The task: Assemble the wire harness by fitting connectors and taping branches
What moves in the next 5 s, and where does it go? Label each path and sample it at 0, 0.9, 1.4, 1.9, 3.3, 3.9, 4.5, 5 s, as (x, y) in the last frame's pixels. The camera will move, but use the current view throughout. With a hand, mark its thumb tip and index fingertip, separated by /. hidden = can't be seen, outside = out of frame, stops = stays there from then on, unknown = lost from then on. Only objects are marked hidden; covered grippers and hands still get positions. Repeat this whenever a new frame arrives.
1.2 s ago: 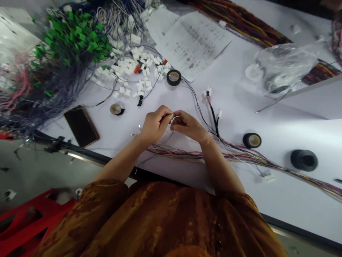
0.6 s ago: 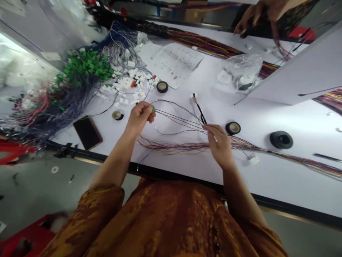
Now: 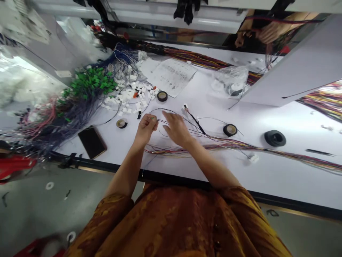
multicolored wire harness with connectors: (206, 139) (205, 140) (208, 138) (190, 141) (201, 139) (200, 139) (202, 140) (206, 142)
black tape roll: (230, 130) (230, 130) (230, 130) (171, 114) (168, 123) (171, 118) (178, 122) (183, 130)
left hand: (158, 119)/(155, 120) (162, 121)/(160, 125) (161, 121)/(159, 124) (161, 121)/(160, 121) (157, 117)/(160, 120) (158, 121)/(161, 122) (157, 121)/(159, 124) (168, 120)/(170, 123)
right hand: (169, 124)/(167, 114) (167, 126)/(166, 128) (234, 129)/(235, 126) (171, 109)/(173, 107) (164, 126)/(166, 118) (172, 116)/(172, 117) (180, 121)/(180, 118) (185, 132)/(188, 122)

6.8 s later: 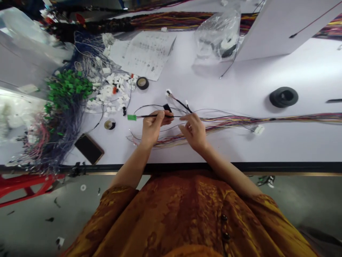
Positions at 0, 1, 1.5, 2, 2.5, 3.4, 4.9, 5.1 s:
multicolored wire harness with connectors: (206, 123) (220, 121) (226, 122) (229, 122) (234, 122) (215, 127) (207, 129) (206, 129)
black tape roll: (168, 111) (192, 113) (193, 111) (194, 110) (205, 116) (202, 111) (204, 112) (201, 113)
left hand: (167, 113)/(171, 116) (183, 115)/(183, 114) (192, 123)/(191, 124) (190, 122)/(190, 123) (192, 109)/(190, 112) (190, 115)/(187, 118) (198, 116)/(192, 114) (197, 115)/(193, 116)
right hand: (177, 122)/(178, 116) (198, 114)/(197, 106) (196, 109)/(195, 105) (198, 109)/(198, 103) (205, 121)/(208, 108) (205, 109)/(202, 102) (199, 119)/(197, 104) (197, 119)/(194, 110)

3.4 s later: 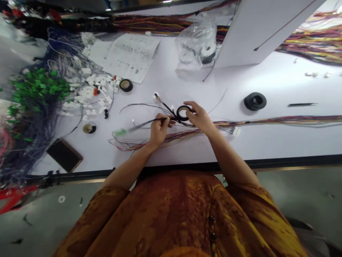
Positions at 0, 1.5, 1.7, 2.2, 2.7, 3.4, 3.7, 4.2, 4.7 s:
multicolored wire harness with connectors: (195, 128) (189, 131) (188, 130) (185, 132) (183, 132) (180, 129) (196, 124) (193, 126) (194, 126)
black tape roll: (184, 113) (187, 114) (184, 115) (188, 122) (200, 113) (217, 99) stops
left hand: (171, 117)/(169, 120) (179, 118)/(175, 116) (179, 117)/(176, 118) (180, 119)/(174, 119) (178, 115)/(173, 117) (171, 112)/(172, 114) (173, 122)/(177, 119) (144, 134)/(150, 130) (123, 132)/(125, 126)
right hand: (186, 111)/(183, 105) (181, 121)/(179, 106) (180, 121)/(177, 112) (183, 123)/(180, 119) unknown

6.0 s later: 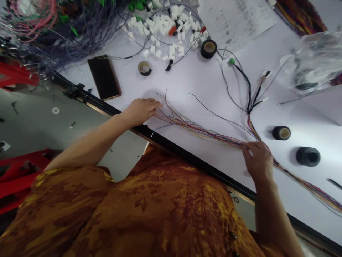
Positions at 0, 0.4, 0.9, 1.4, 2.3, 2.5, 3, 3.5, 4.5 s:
multicolored wire harness with connectors: (246, 141) (254, 147) (252, 149) (249, 146) (248, 150) (259, 152) (264, 156) (256, 156) (247, 149)
left hand: (157, 111)/(160, 109) (156, 105)/(153, 103) unknown
right hand: (243, 147)/(240, 145) (251, 154)/(247, 152) (251, 155)/(246, 154) (239, 148)/(235, 150) (282, 131)/(268, 135) (320, 134)/(293, 134) (329, 160)/(303, 166) (264, 166)/(258, 164) (254, 160)/(250, 159)

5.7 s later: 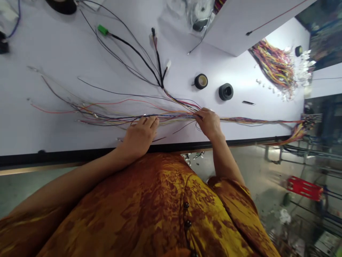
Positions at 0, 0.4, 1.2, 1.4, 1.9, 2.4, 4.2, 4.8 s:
multicolored wire harness with connectors: (182, 113) (182, 113) (172, 107) (173, 109) (177, 113) (181, 116) (171, 122) (170, 123)
left hand: (154, 132)/(161, 120) (154, 133)/(160, 122) (147, 126)/(149, 121) (142, 129)/(141, 121) (136, 133)/(136, 124) (135, 132)/(142, 125) unknown
right hand: (195, 116)/(192, 117) (196, 116)/(194, 117) (206, 95)/(205, 107) (208, 95)/(208, 103) (191, 114)/(190, 110) (183, 126)/(182, 126) (200, 91)/(201, 104) (147, 141)/(151, 145)

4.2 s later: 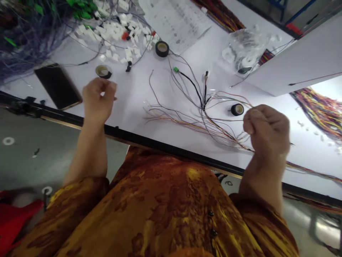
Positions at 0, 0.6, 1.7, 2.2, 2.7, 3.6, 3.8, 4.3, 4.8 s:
multicolored wire harness with connectors: (216, 130) (217, 129) (212, 122) hidden hidden (208, 120) (210, 119) (206, 117) (200, 111)
right hand: (249, 112)/(247, 121) (190, 140)/(190, 145) (185, 110)/(186, 115) unknown

